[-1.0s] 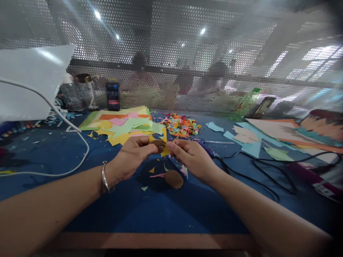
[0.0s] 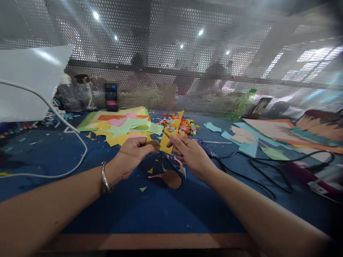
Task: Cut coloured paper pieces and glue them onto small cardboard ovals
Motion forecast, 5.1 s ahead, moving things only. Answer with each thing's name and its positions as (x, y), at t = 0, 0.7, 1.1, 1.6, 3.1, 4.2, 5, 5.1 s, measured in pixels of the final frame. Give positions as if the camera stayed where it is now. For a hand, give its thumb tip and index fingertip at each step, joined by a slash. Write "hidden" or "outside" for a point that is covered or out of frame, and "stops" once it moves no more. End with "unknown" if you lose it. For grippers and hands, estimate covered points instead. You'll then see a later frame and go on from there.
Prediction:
small scissors: (171, 139) (175, 142) (174, 142) (176, 162) stops
left hand: (158, 149)/(158, 152) (166, 153)/(162, 153) (163, 145)/(160, 149) (159, 140)/(158, 142) (162, 142)/(158, 143) (162, 144)/(160, 147) stops
right hand: (170, 135)/(169, 148) (162, 152)/(167, 151) (162, 148)/(165, 148) (167, 140)/(170, 152) (167, 141)/(175, 153) (164, 145)/(175, 157) stops

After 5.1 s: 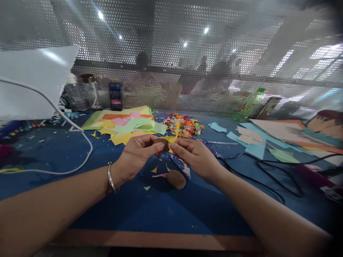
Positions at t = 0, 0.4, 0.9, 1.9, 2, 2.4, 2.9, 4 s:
small scissors: (182, 163) (182, 164) (181, 164) (181, 164) (181, 165) (181, 165) (181, 165) (173, 158)
left hand: (167, 145)/(164, 148) (167, 145)/(166, 147) (168, 145)/(164, 148) (166, 146)/(162, 150) (166, 146)/(162, 151) (166, 147)/(162, 152) (166, 148)/(163, 152) (167, 151)/(164, 155)
right hand: (169, 145)/(180, 158) (169, 145)/(181, 157) (170, 144)/(181, 157) (170, 145)/(181, 157) (170, 145)/(181, 158) (170, 144)/(182, 158) (169, 145)/(182, 158) (169, 163)/(171, 161)

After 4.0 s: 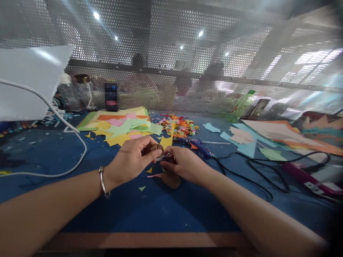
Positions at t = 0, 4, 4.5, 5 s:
small scissors: (168, 158) (170, 166) stops

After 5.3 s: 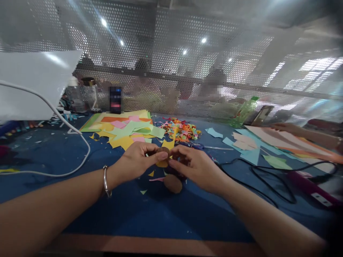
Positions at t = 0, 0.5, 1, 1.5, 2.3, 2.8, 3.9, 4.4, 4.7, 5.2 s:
small cardboard oval: (163, 153) (158, 147) (145, 155) (136, 166) stops
small scissors: (175, 172) (175, 172) (175, 172) (175, 172) (170, 166) (167, 163) (171, 150) (174, 145) (178, 147) (174, 147)
yellow paper oval: (162, 163) (161, 156) (160, 162) (159, 168) (157, 171) stops
light green paper piece: hidden hidden hidden (145, 148) (145, 148) (148, 147) (150, 148) (159, 139) (167, 145) (165, 143)
left hand: (168, 155)/(163, 163) (164, 148)/(161, 150) (150, 150)/(145, 159) (142, 140)/(145, 141) (130, 147)/(128, 147) (150, 153)/(141, 149) (145, 156)/(149, 143) (152, 147)/(154, 133) (159, 152)/(160, 137) (164, 153)/(161, 139)
right hand: (169, 161)/(168, 160) (163, 156)/(167, 160) (175, 152)/(178, 159) (165, 165)/(167, 172) (170, 169)/(173, 168) (171, 170)/(175, 170) (173, 156)/(174, 152) (166, 148)/(170, 148) stops

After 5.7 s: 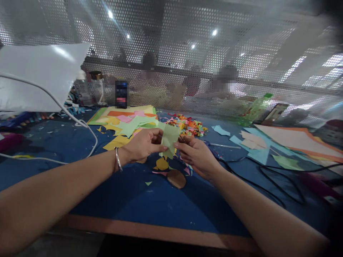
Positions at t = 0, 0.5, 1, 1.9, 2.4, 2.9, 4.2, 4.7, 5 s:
larger cardboard oval: (176, 178) (176, 178) (176, 178) (176, 178) (176, 178) (176, 178) (175, 164) (178, 157) (178, 158)
small scissors: (182, 141) (182, 141) (182, 141) (183, 140) (181, 141) (176, 152) (177, 148) (186, 145) (186, 145)
light green paper piece: (170, 140) (170, 141) (170, 141) (170, 142) (168, 136) (158, 143) hidden (161, 150) (161, 150)
angular yellow paper piece: (116, 143) (116, 143) (116, 143) (116, 143) (116, 143) (116, 143) (116, 143) (116, 143) (127, 148)
left hand: (170, 151)/(171, 143) (167, 147)/(170, 145) (163, 149)/(165, 145) (161, 146)/(157, 143) (169, 149)/(164, 145) (159, 144)/(157, 143) (171, 165)/(176, 138) (131, 138)/(136, 137) (130, 148)/(132, 144)
right hand: (172, 145)/(177, 144) (172, 145)/(177, 145) (173, 143)/(179, 146) (173, 144)/(178, 145) (171, 145)/(178, 147) (170, 159)/(178, 162) (169, 158)/(180, 158) (174, 151)/(183, 153) (173, 152)/(182, 154)

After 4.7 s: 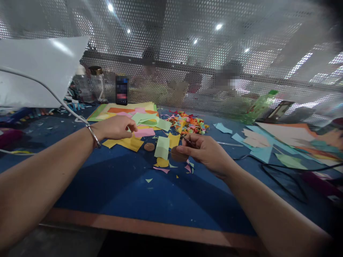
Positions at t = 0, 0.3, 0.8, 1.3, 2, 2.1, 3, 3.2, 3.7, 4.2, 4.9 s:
larger cardboard oval: (179, 154) (179, 155) (179, 155) (178, 156) (177, 157) (177, 157) (176, 145) (175, 145) (176, 147) (175, 147) (172, 143)
small scissors: (188, 141) (187, 142) (187, 142) (186, 143) (184, 143) (184, 143) (189, 132) (188, 132) (188, 135) (187, 135) (183, 140)
pink paper piece: (145, 132) (145, 132) (145, 132) (144, 132) (144, 132) (143, 132) (165, 134) (165, 132) (166, 134) (166, 134) (167, 130)
angular yellow paper piece: (126, 143) (127, 144) (114, 141) stops
left hand: (131, 135)/(137, 134) (130, 145)/(132, 140) (132, 132)/(137, 133) unknown
right hand: (176, 147)/(185, 149) (175, 148)/(184, 151) (174, 149)/(182, 150) (173, 150)/(180, 151) (172, 151)/(180, 152) (171, 151)/(180, 152) (178, 138)/(186, 143) (177, 139)/(186, 144) (177, 140)/(182, 144) (177, 140)/(184, 145) (175, 150)/(175, 135)

